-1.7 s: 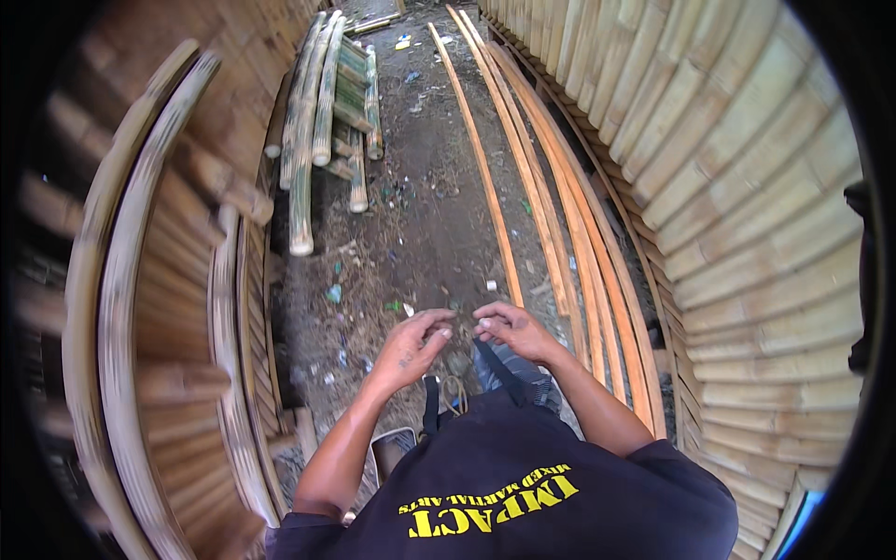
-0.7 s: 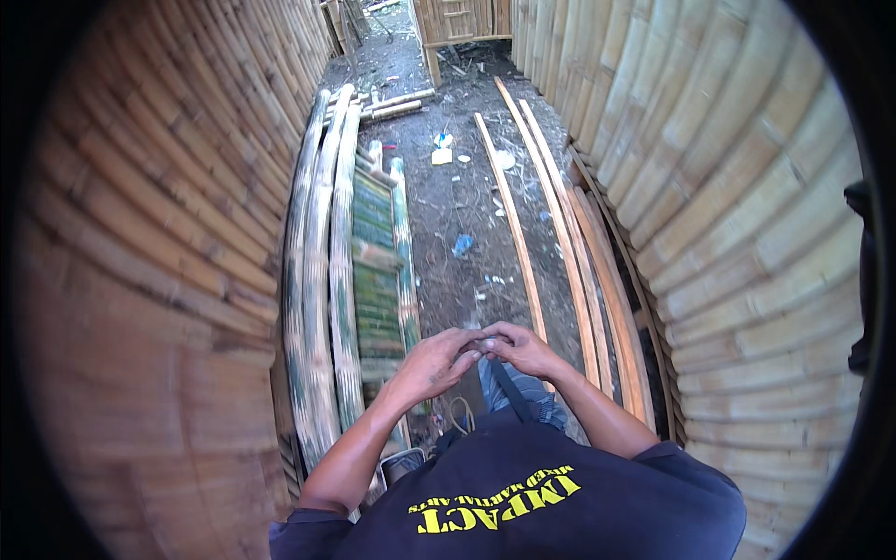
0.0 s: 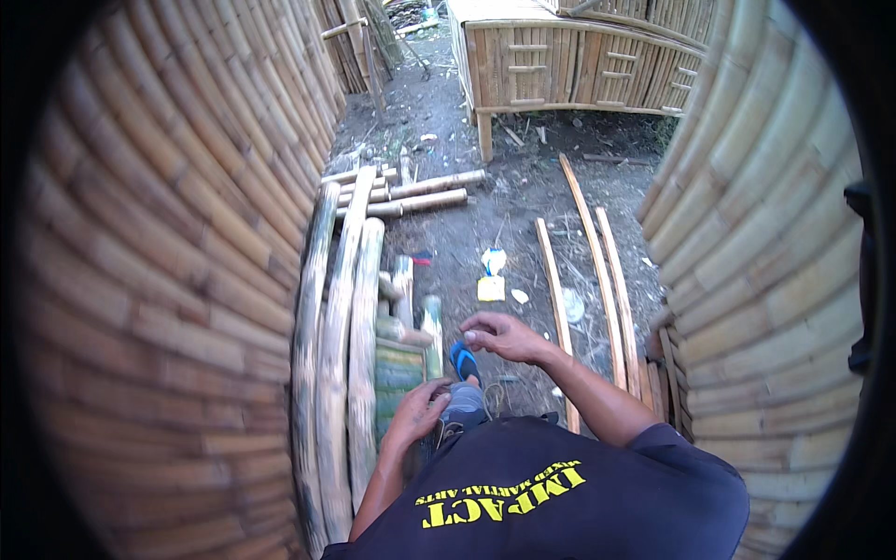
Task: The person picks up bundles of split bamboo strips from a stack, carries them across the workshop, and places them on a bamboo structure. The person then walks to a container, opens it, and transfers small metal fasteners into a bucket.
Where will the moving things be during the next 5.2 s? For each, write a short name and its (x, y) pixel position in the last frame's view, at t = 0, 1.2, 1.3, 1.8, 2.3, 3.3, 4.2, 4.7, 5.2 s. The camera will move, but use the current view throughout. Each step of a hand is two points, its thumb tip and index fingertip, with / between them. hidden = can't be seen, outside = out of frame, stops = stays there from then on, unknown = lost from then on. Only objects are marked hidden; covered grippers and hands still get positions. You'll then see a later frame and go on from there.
left hand: (449, 397)/(447, 381) (412, 56)/(412, 57) (409, 47)/(410, 48) (410, 22)/(410, 24) (408, 13)/(408, 14) (401, 4)/(399, 6) (353, 7)/(350, 10) (329, 18)/(327, 20) (327, 21)/(332, 19)
right hand: (467, 334)/(464, 332) (389, 37)/(390, 41) (390, 31)/(391, 34) (401, 22)/(401, 25) (403, 12)/(404, 15) (399, 5)/(399, 7) (352, 12)/(352, 13) (328, 17)/(327, 19) (324, 21)/(319, 28)

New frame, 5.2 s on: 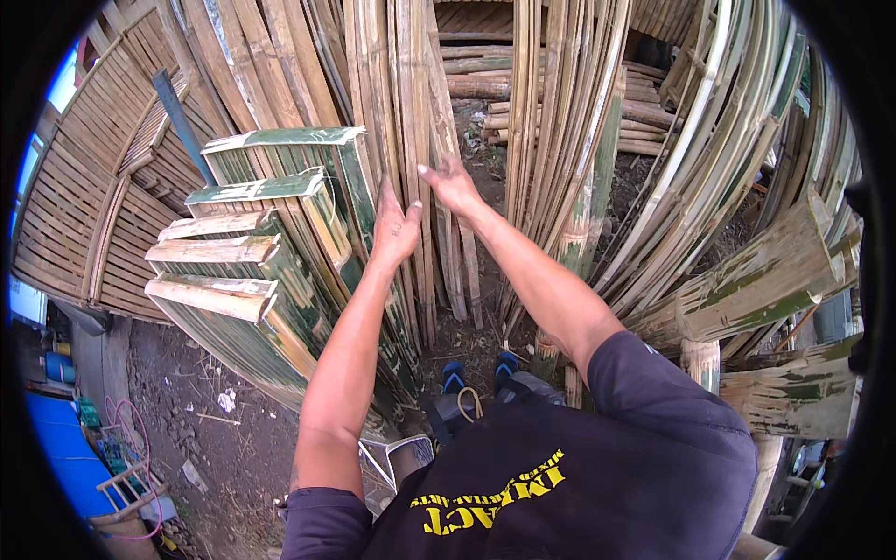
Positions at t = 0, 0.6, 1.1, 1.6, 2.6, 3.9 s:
bundle of long pale split bamboo strips: (361, 98) (361, 98) (361, 98) (361, 98) (419, 50) (454, 21)
tied bundle of tan split bamboo strips: (413, 140) (409, 119) (517, 97) (545, 70) (514, 176) (514, 176)
left hand: (416, 204)/(382, 176) (411, 150)/(373, 153) (494, 162)/(461, 150) (541, 149)/(504, 123) (445, 105)/(404, 87) (478, 119)/(411, 84)
right hand: (419, 168)/(446, 155) (429, 137)/(443, 127) (503, 143)/(529, 127) (541, 130)/(595, 113) (434, 78)/(439, 70) (462, 63)/(443, 74)

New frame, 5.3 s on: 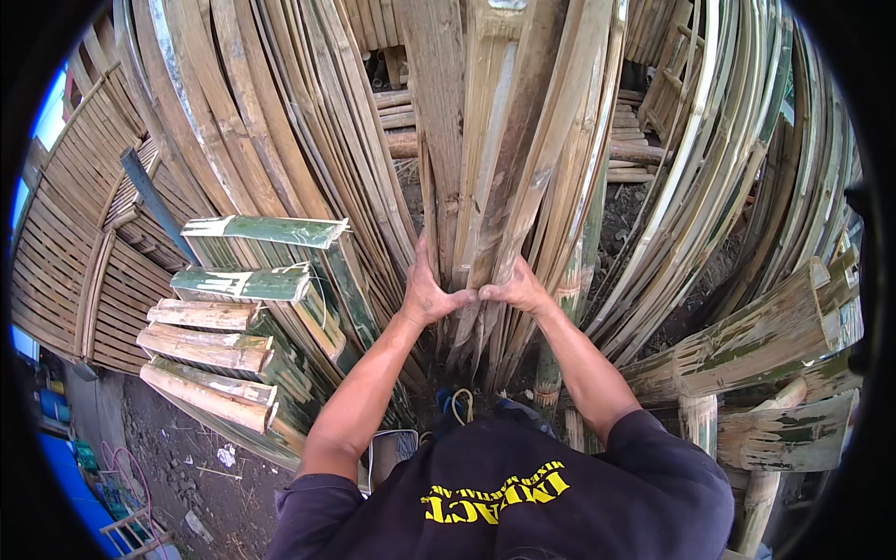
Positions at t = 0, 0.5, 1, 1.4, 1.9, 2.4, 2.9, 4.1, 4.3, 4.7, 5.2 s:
bundle of long pale split bamboo strips: (493, 182) (342, 327) outside outside outside outside (157, 507) (148, 318) (145, 306) (154, 271) (196, 177)
left hand: (481, 296)/(429, 224) (411, 434)/(307, 350) outside/(262, 553) outside outside outside (164, 514)/(176, 506) (145, 327)/(160, 335) (142, 312)/(156, 317) (152, 279)/(165, 286) (187, 194)/(195, 200)
right hand: (482, 299)/(486, 234) (409, 429)/(415, 311) outside/(306, 526) outside outside outside (164, 519)/(175, 516) (146, 333)/(157, 339) (144, 318)/(155, 321) (152, 281)/(161, 290) (191, 191)/(199, 206)

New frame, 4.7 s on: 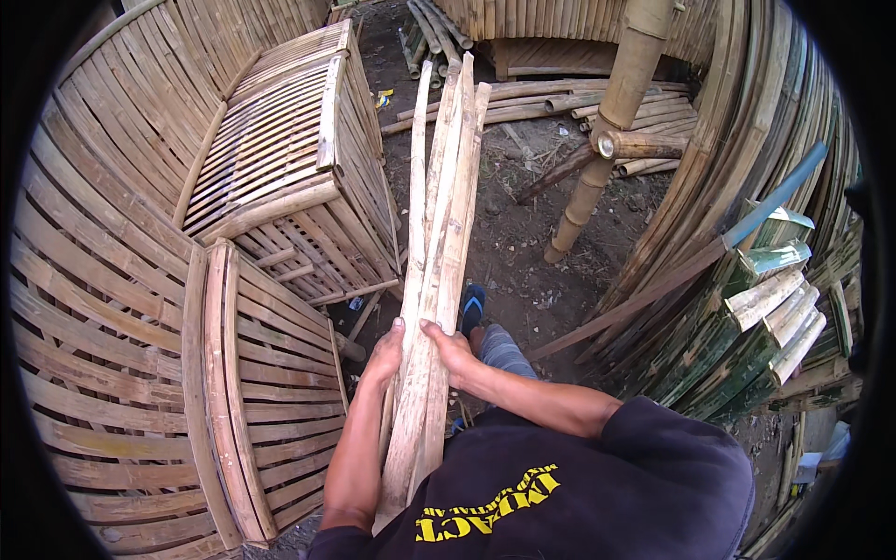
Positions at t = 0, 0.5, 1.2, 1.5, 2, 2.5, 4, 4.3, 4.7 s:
bundle of long pale split bamboo strips: (427, 301) (429, 154) (392, 66) (390, 49) (384, 29) (365, 17) outside stops
left hand: (398, 319)/(414, 327) (422, 168)/(421, 181) (396, 70)/(385, 77) (393, 51)/(385, 57) (386, 28)/(379, 35) (366, 15)/(360, 23) outside stops
right hand: (424, 321)/(422, 334) (427, 164)/(425, 191) (390, 69)/(392, 86) (389, 53)/(387, 67) (383, 31)/(382, 41) (364, 17)/(363, 25) outside stops

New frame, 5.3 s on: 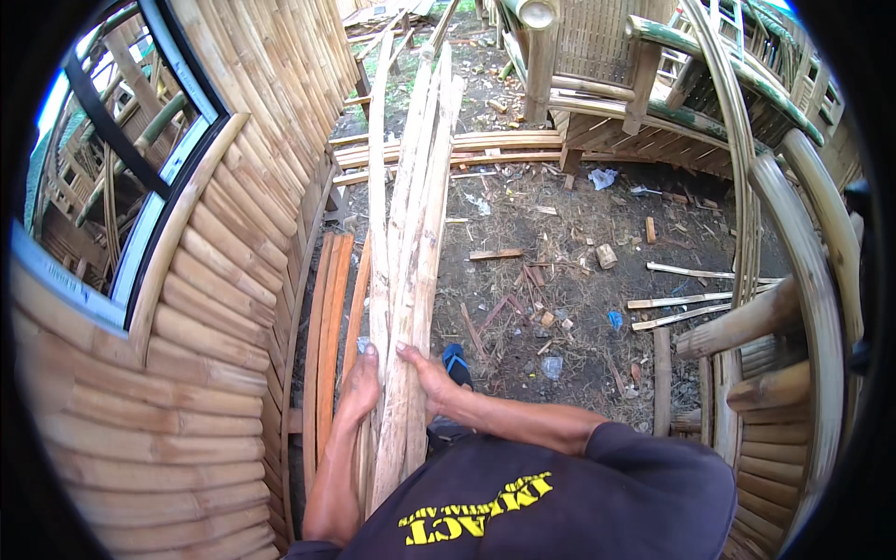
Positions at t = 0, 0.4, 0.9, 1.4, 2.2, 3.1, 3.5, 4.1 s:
bundle of long pale split bamboo strips: (402, 301) (393, 114) (431, 20) outside (484, 4) (460, 11) (475, 13) outside
left hand: (369, 346)/(382, 350) (363, 137)/(366, 157) (416, 19)/(407, 34) outside/(449, 0) (456, 30)/(453, 32) (441, 14)/(440, 23) (446, 31)/(446, 32) (461, 6)/(458, 5)
right hand: (400, 345)/(391, 349) (385, 134)/(379, 148) (429, 25)/(419, 33) outside (465, 30)/(467, 37) (445, 26)/(449, 30) (446, 36)/(449, 40) (462, 12)/(461, 17)

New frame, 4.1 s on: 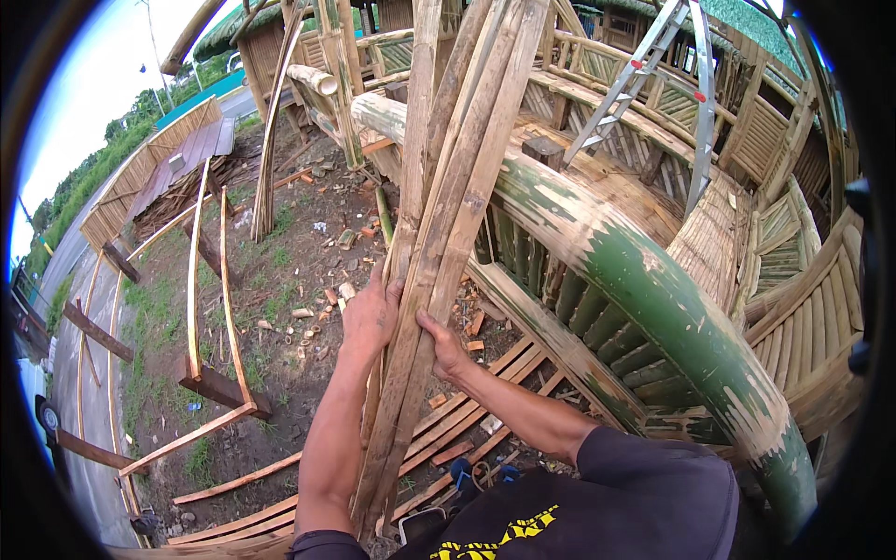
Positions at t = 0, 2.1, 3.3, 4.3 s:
right hand: (418, 310)/(406, 307) (615, 536)/(614, 530) outside outside

